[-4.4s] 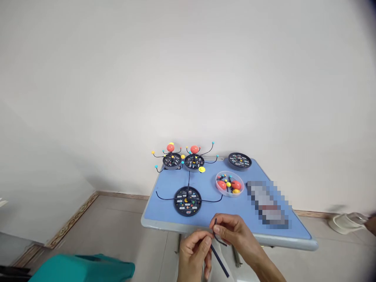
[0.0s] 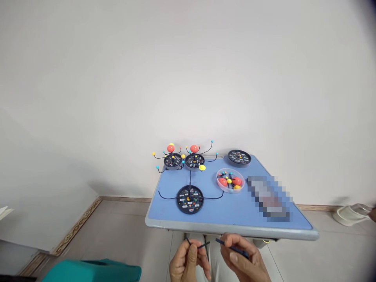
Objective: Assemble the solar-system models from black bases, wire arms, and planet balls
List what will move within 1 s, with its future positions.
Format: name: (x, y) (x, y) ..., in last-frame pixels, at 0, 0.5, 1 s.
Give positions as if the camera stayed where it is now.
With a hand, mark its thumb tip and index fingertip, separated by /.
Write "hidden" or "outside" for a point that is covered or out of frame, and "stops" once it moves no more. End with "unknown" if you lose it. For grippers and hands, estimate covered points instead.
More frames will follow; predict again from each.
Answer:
thin bent black wire arm: (198, 247) (198, 241) (213, 249)
black rod with ring end: (231, 248) (228, 231) (231, 239)
left hand: (195, 241)/(200, 245) (196, 235)/(200, 239) (210, 244)/(214, 247)
right hand: (231, 252)/(225, 248) (231, 226)/(224, 230) (234, 236)/(228, 235)

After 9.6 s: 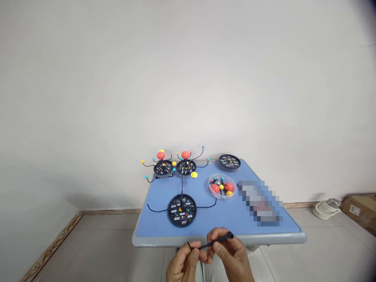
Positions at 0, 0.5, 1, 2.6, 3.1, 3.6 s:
thin bent black wire arm: hidden (202, 257) (195, 261) (206, 248) (208, 250) (203, 246)
black rod with ring end: (221, 239) (225, 248) (220, 236) hidden outside hidden
right hand: (215, 243)/(212, 241) (221, 249)/(218, 249) (221, 239)/(216, 248) (208, 246)/(201, 250) (209, 236)/(210, 247) (201, 251)/(197, 254)

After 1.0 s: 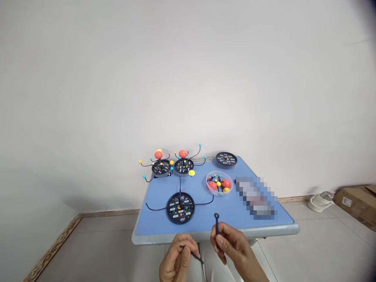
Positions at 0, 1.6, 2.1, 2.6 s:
thin bent black wire arm: (193, 254) (204, 241) (205, 243) (201, 240)
black rod with ring end: (217, 229) hidden (215, 281) hidden
right hand: (217, 232)/(213, 241) (205, 239)/(199, 243) (206, 230)/(208, 241) (198, 244)/(195, 247)

